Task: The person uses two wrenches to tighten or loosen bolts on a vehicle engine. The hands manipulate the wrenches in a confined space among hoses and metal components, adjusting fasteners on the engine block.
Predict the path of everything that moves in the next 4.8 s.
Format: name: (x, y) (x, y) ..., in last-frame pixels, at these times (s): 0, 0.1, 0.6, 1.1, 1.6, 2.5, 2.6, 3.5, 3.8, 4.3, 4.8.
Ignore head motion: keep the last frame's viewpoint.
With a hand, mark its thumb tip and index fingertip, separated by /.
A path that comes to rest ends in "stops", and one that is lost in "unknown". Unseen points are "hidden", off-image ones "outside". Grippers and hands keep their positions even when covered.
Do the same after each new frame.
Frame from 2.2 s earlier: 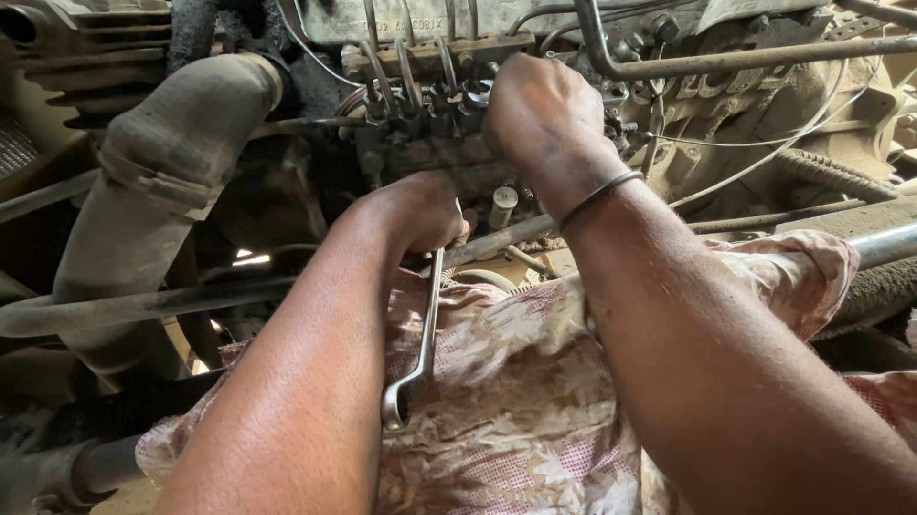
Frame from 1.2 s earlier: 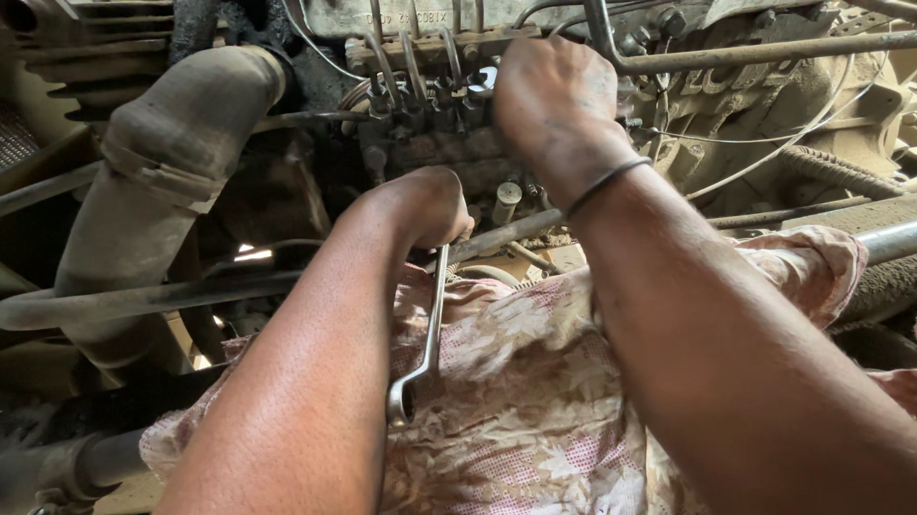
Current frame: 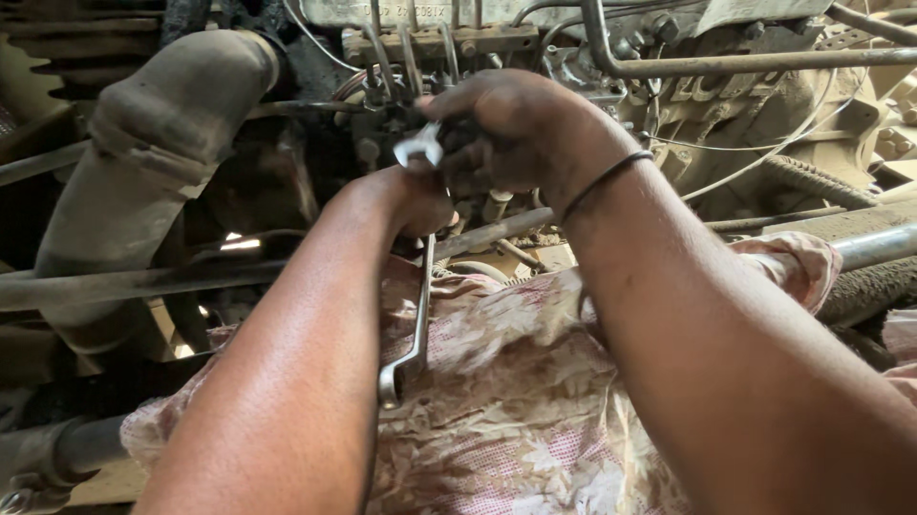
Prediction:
silver double open-end wrench: (437, 129) (423, 146) (521, 98) (497, 94) (442, 146) (506, 95) (505, 94) (508, 149) (507, 95) (475, 146) (511, 166)
left hand: (432, 216)/(427, 220) (431, 215)/(427, 220) (427, 214)/(427, 221) (438, 215)/(427, 225) (436, 214)/(430, 225) (438, 217)/(429, 227) (439, 219)/(429, 227) (434, 222)/(431, 225) (427, 220)/(425, 232) (439, 220)/(436, 227) (465, 192)/(465, 190)
right hand: (423, 105)/(430, 133) (415, 111)/(430, 139) (539, 107)/(548, 110) (503, 93)/(537, 95) (451, 113)/(460, 127) (534, 95)/(543, 91) (533, 97)/(542, 91) (492, 111)/(497, 123) (539, 108)/(539, 107) (470, 107)/(474, 126) (482, 128)/(480, 133)

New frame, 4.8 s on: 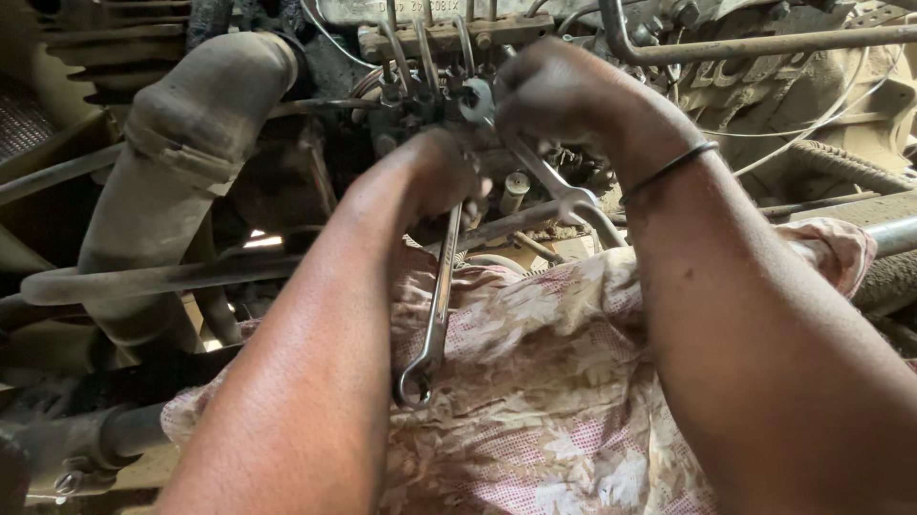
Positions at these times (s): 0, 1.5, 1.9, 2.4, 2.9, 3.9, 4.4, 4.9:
long offset ring wrench: (446, 269) (447, 262) (445, 268) (442, 274) (439, 283) (424, 305) (431, 306) (436, 304)
silver double open-end wrench: (530, 157) (475, 52) (477, 66) (478, 69) (483, 111) (520, 70) (514, 75) (520, 81)
left hand: (484, 184)/(484, 183) (516, 97)/(487, 118) (509, 115)/(473, 133) (474, 131)/(477, 119) (510, 145)/(496, 153) (455, 210)/(447, 211) (474, 215)/(463, 219) (476, 210)/(463, 218)
right hand: (500, 120)/(498, 125) (503, 87)/(511, 79) (501, 78)/(511, 60) (490, 74)/(503, 74) (490, 92)/(485, 108) (552, 82)/(552, 82) (539, 74)/(548, 67) (526, 85)/(539, 93)

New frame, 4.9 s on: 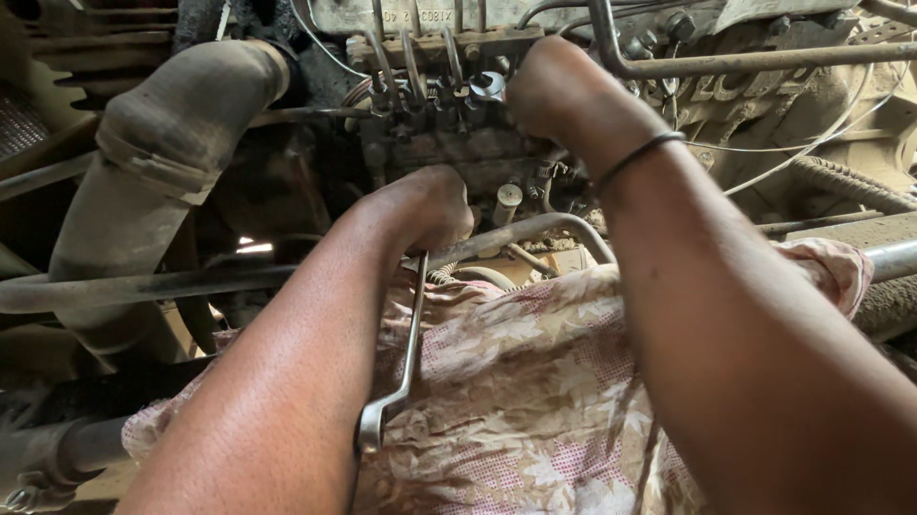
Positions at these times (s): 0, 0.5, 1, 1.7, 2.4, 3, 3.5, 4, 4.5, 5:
silver double open-end wrench: (503, 90) (517, 126) (454, 134) (522, 99) (519, 130) (513, 144) (511, 103) (451, 144) (533, 123) (526, 131)
right hand: (508, 95)/(522, 102) (501, 101)/(495, 124) (457, 104)/(458, 123) (554, 97)/(561, 95) (504, 110)/(515, 121) (511, 119)/(521, 132) (534, 95)/(546, 109) (463, 102)/(464, 123) (541, 115)/(546, 122) (516, 114)/(523, 125)

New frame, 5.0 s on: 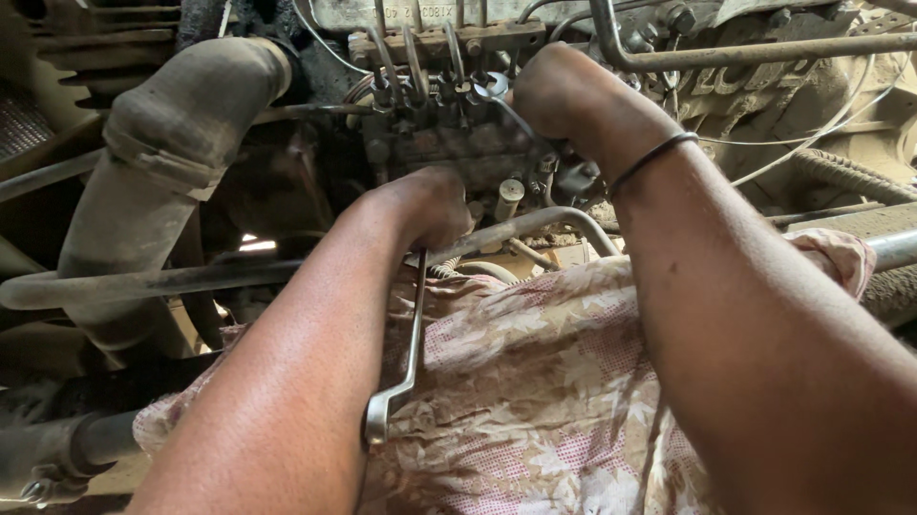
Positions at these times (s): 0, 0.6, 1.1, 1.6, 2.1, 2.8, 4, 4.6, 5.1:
silver double open-end wrench: (530, 129) (516, 85) (491, 72) (484, 73) (494, 114) (537, 93) (484, 140) (514, 88) (509, 76)
left hand: (460, 223)/(449, 221) (463, 224)/(450, 217) (468, 225)/(453, 214) (475, 218)/(459, 201) (512, 169)/(494, 186) (491, 201)/(476, 204) (467, 211)/(460, 216) (456, 215)/(447, 222) (451, 221)/(443, 225)
right hand: (520, 111)/(527, 123) (503, 112)/(513, 127) (471, 91)/(487, 92) (475, 88)/(494, 87) (450, 25)/(472, 53) (551, 99)/(544, 88) (473, 103)/(470, 125) (542, 116)/(547, 123) (527, 73)/(546, 74)

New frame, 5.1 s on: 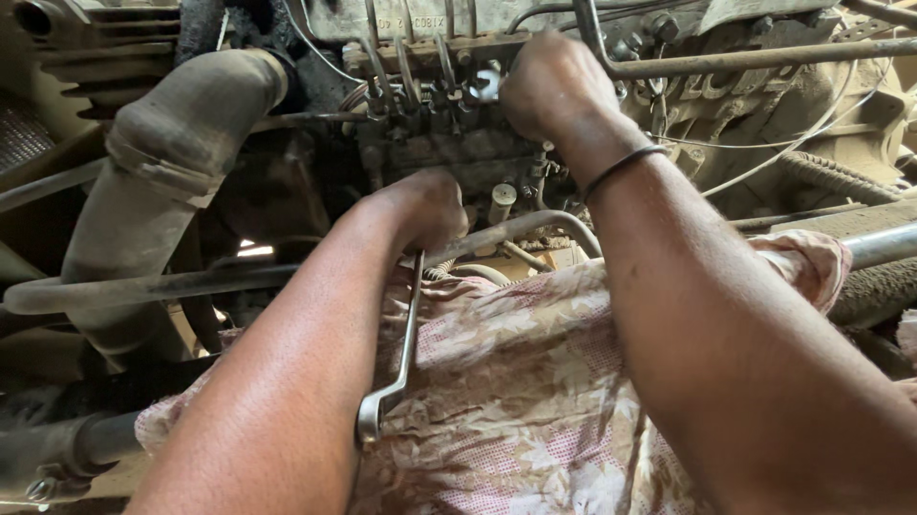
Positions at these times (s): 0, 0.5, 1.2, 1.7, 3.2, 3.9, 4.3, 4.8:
silver double open-end wrench: (497, 87) (491, 88) (511, 145) (512, 97) (451, 139) (514, 106) (487, 148) (524, 110)
right hand: (514, 84)/(532, 85) (492, 87)/(538, 79) (498, 122)/(511, 134) (553, 103)/(548, 102) (455, 111)/(459, 129) (539, 109)/(550, 110) (477, 109)/(477, 129) (538, 120)/(542, 125)

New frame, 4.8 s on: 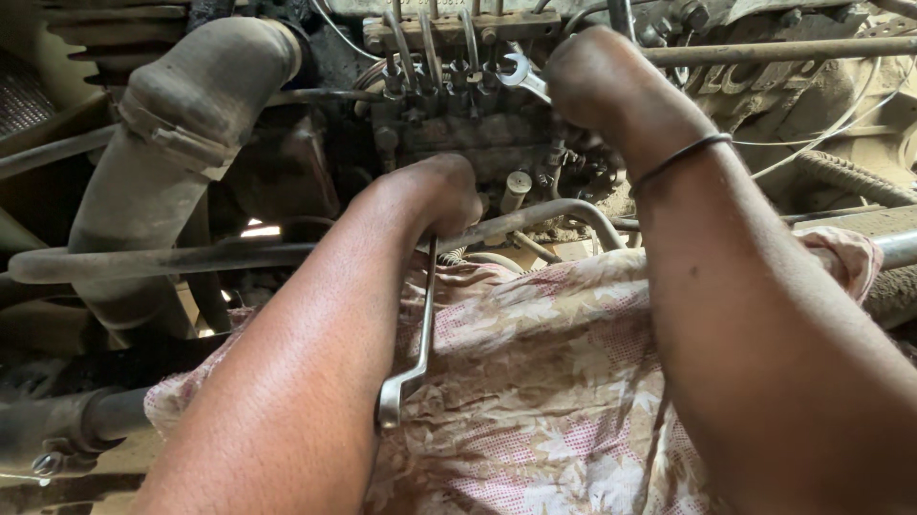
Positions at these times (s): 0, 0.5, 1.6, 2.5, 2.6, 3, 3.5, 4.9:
silver double open-end wrench: (545, 93) (527, 80) (532, 89) (522, 117) (506, 125) (455, 122) (424, 120) (531, 121)
right hand: (558, 105)/(562, 110) (568, 90)/(568, 91) (571, 103)/(571, 102) (510, 84)/(514, 106) (500, 83)/(492, 102) (459, 101)/(462, 132) (441, 93)/(442, 118) (532, 104)/(531, 118)

